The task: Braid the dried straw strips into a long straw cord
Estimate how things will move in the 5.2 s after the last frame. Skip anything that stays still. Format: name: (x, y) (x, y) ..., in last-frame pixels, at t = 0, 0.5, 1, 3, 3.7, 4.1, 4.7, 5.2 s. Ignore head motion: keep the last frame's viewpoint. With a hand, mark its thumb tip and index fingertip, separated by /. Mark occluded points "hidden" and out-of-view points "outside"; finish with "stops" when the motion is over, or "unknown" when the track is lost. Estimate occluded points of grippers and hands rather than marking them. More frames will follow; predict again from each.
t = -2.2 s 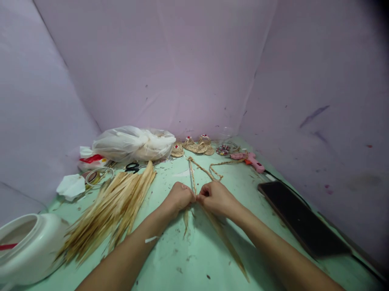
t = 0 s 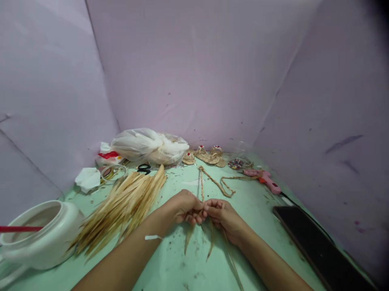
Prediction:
left hand: (204, 210)/(206, 215) (196, 214)/(199, 217) (200, 214)/(201, 216) (210, 236)/(211, 233) (198, 217)/(197, 220) unknown
right hand: (200, 208)/(204, 212) (204, 212)/(202, 217) (202, 231)/(199, 227) (209, 218)/(208, 215) (210, 218)/(206, 220) (203, 226)/(202, 229) (207, 218)/(211, 225) (227, 213)/(231, 217)

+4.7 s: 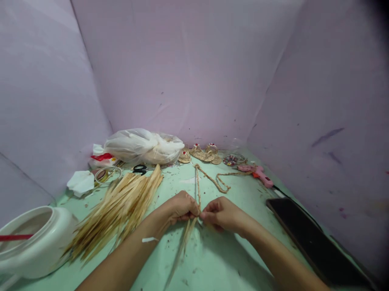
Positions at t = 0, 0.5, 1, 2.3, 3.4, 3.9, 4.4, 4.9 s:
dried straw strip: hidden hidden hidden (201, 143) hidden (251, 267) (251, 283) (251, 285)
left hand: (199, 214)/(197, 215) (198, 218)/(196, 218) (198, 220)/(197, 218) (197, 220)/(194, 219) (201, 216)/(198, 219) (200, 218)/(200, 220) (194, 220)/(195, 224) (208, 230)/(206, 230)
right hand: (204, 214)/(208, 221) (223, 208)/(227, 212) (200, 191)/(202, 191) (193, 127)/(198, 124) (204, 218)/(204, 222) (206, 218)/(203, 219) stops

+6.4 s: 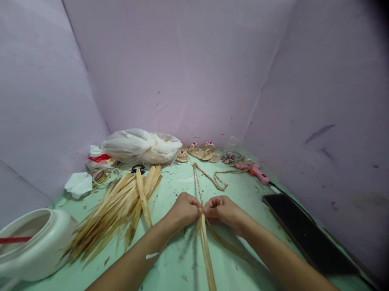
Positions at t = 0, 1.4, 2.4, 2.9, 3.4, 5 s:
dried straw strip: (207, 255) hidden (184, 264) (184, 265) (181, 270) (186, 262)
right hand: (201, 212)/(207, 212) (204, 218)/(205, 217) (204, 216)/(205, 217) (202, 217)/(204, 219) (210, 222)/(206, 228) (190, 182)/(196, 185)

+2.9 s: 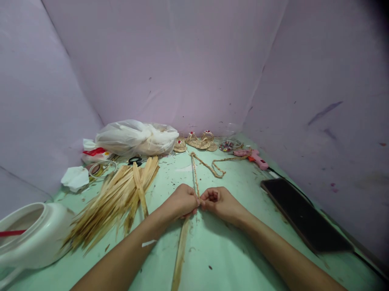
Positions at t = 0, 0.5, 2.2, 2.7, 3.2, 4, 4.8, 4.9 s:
dried straw strip: (140, 188) (140, 188) (140, 188) (151, 193) (212, 175) (248, 250) (251, 256) (246, 253)
right hand: (199, 204)/(201, 206) (206, 209)/(203, 215) (185, 170)/(192, 174) (136, 168)/(140, 169) (175, 146)/(178, 147) (205, 205)/(204, 214) (201, 208)/(204, 204) (205, 200)/(205, 200)

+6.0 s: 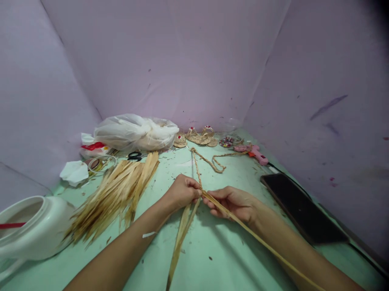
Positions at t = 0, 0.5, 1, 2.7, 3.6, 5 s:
dried straw strip: (177, 247) (178, 246) (177, 247) (207, 273) (248, 242) (244, 246)
dried straw strip: (257, 238) (249, 245) (244, 246) (232, 257) hidden (184, 243)
left hand: (201, 194)/(201, 198) (200, 197)/(201, 201) (202, 197)/(203, 201) (207, 214)/(208, 213) (198, 199)/(198, 201) (199, 195)/(199, 204)
right hand: (208, 194)/(202, 196) (204, 200)/(205, 200) (202, 199)/(206, 199) (200, 198)/(202, 199) (205, 197)/(202, 201) (197, 198)/(203, 200)

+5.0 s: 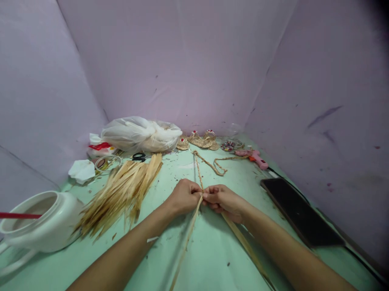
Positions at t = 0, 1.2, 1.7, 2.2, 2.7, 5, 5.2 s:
dried straw strip: (244, 244) (256, 249) (268, 241) (280, 234) hidden (240, 267) (203, 251)
dried straw strip: (187, 241) (167, 276) (179, 252) (180, 253) (179, 251) hidden (247, 255)
left hand: (201, 195)/(201, 205) (204, 199)/(204, 194) (204, 204)/(204, 212) (207, 204)/(210, 210) (206, 207)/(207, 210) (219, 223)/(217, 229) (202, 201)/(202, 195)
right hand: (200, 198)/(206, 200) (207, 207)/(205, 203) (208, 203)/(204, 206) (217, 205)/(215, 211) (212, 215)/(214, 221) (202, 199)/(209, 209) (202, 200)/(208, 208)

